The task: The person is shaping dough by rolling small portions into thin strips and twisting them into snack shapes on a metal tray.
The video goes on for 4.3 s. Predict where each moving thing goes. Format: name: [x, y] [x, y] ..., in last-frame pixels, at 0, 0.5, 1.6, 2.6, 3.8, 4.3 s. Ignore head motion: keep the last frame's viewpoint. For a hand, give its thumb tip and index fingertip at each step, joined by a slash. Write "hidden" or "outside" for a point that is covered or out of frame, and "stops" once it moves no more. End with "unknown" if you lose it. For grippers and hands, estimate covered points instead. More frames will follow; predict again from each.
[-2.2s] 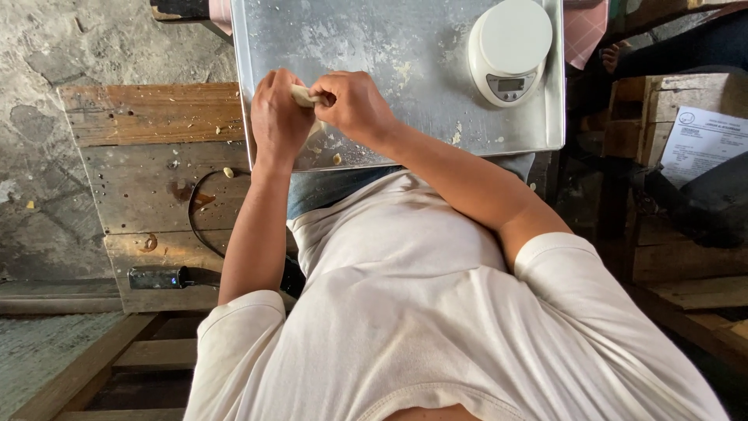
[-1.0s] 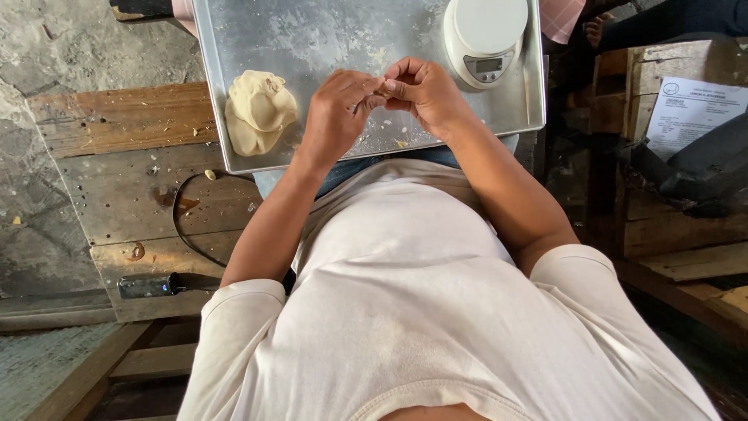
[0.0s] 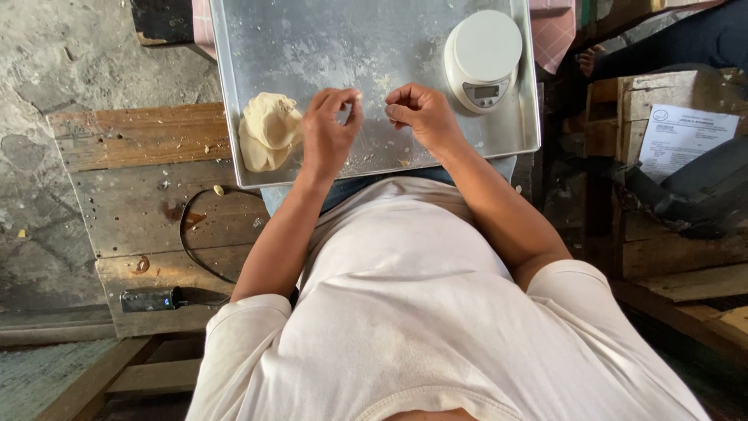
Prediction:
small dough portion: [389, 109] [382, 107] [484, 56] [484, 56] [391, 121] [389, 116]
left hand: [358, 103]/[360, 96] [277, 98]/[280, 96] [293, 93]/[284, 78] [297, 92]/[293, 87] [384, 124]/[384, 112] [386, 123]/[385, 114]
right hand: [384, 110]/[388, 102] [382, 119]/[385, 97] [516, 49]/[499, 38] [543, 60]/[521, 50] [396, 113]/[388, 108] [395, 116]/[390, 107]

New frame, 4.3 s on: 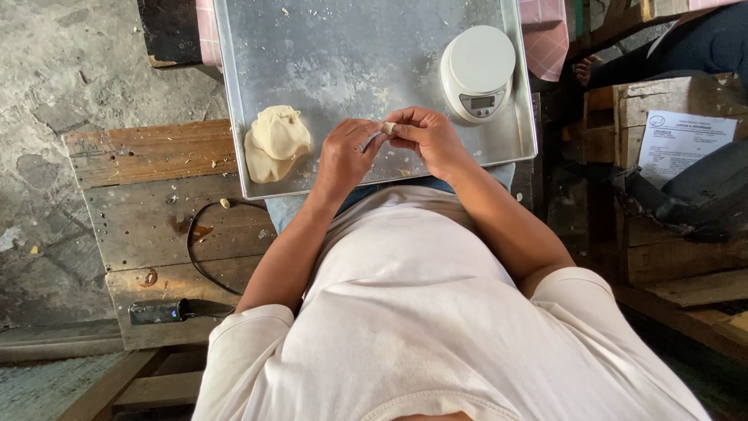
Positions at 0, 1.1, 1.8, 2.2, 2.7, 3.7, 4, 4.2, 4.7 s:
small dough portion: [388, 127] [396, 120] [481, 63] [481, 63] [481, 63] [484, 65] [487, 67] [455, 81] [389, 129]
tiny dough scrap: hidden [364, 117] [323, 100] [301, 91] [293, 97] [277, 111] hidden hidden hidden
left hand: [385, 134]/[383, 125] [355, 122]/[359, 118] [282, 114]/[282, 112] [282, 118]/[284, 104] [286, 100]/[298, 96] [261, 120]/[284, 106] [274, 110]/[280, 98] [326, 112]/[326, 103] [394, 134]/[388, 115]
right hand: [393, 127]/[388, 119] [397, 116]/[397, 112] [512, 57]/[503, 48] [531, 60]/[518, 55] [526, 57]/[521, 52] [483, 67]/[488, 62] [481, 69]/[492, 63] [450, 83]/[455, 73] [392, 122]/[384, 107]

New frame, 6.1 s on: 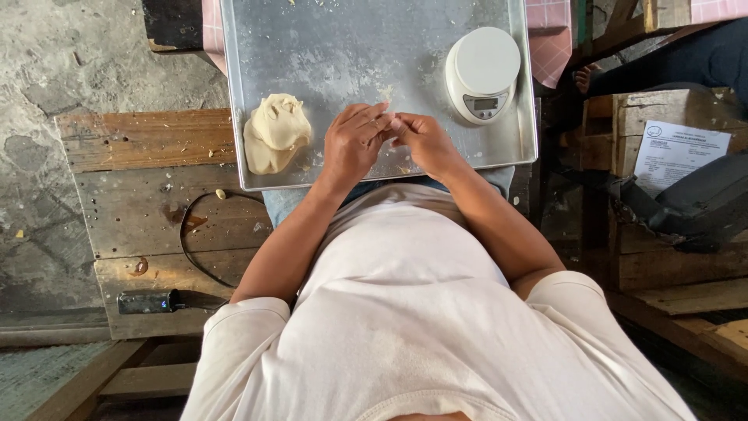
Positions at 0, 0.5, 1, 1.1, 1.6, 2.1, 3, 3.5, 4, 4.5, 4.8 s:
left hand: [390, 126]/[393, 117] [395, 132]/[394, 116] [391, 132]/[393, 114] [391, 130]/[393, 116] [394, 136]/[397, 118] [392, 130]/[392, 121] [388, 133]/[391, 127] [391, 122]/[372, 86] stops
right hand: [389, 120]/[377, 128] [391, 116]/[384, 132] [389, 119]/[381, 135] [391, 117]/[381, 132] [391, 121]/[389, 139] [382, 129]/[382, 116] [393, 126]/[384, 102] [371, 110]/[381, 69] [325, 36]/outside [374, 132]/[374, 91] [331, 83]/[350, 27]

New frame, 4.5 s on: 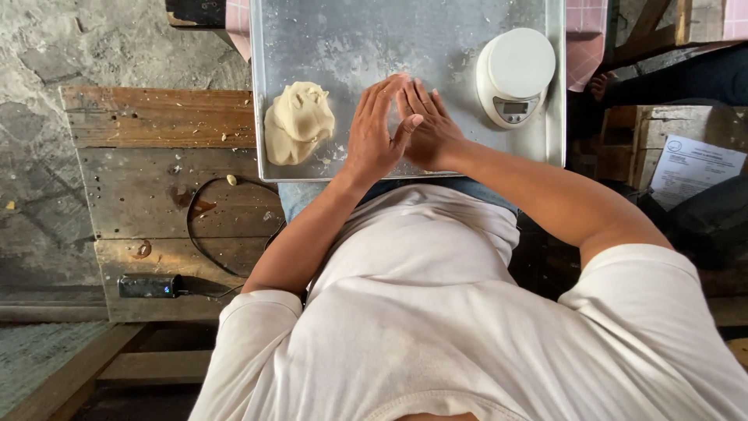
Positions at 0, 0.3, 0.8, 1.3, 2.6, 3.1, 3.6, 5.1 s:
small dough portion: hidden hidden hidden hidden hidden [434, 93] [402, 54] [401, 48]
left hand: [420, 118]/[406, 80] [421, 120]/[406, 82] [418, 117]/[406, 79] [415, 120]/[403, 82] [393, 123]/[370, 85] [375, 123]/[341, 87] [395, 102]/[375, 61] [400, 77]/[394, 41]
right hand: [398, 130]/[400, 86] [358, 75]/[381, 17] [392, 137]/[384, 92] [349, 59]/[366, 3] [347, 78]/[347, 26] [355, 119]/[352, 64] unknown

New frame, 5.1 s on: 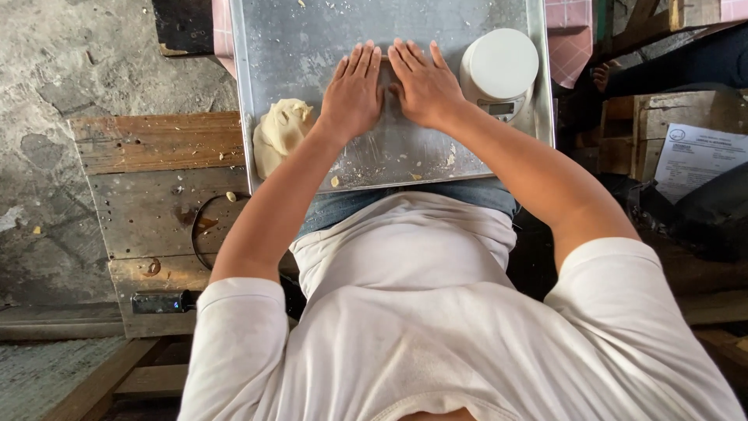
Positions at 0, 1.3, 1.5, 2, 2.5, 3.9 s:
small dough portion: [385, 57] [393, 90] [394, 82] [393, 93] [394, 99] [401, 116]
left hand: [386, 86]/[378, 51] [391, 122]/[384, 90] [386, 112]/[380, 80] [388, 114]/[382, 78] [394, 132]/[384, 98] [362, 144]/[352, 115]
right hand: [390, 84]/[392, 49] [398, 120]/[403, 88] [397, 110]/[406, 75] [399, 113]/[401, 76] [398, 131]/[402, 98] [443, 144]/[449, 111]

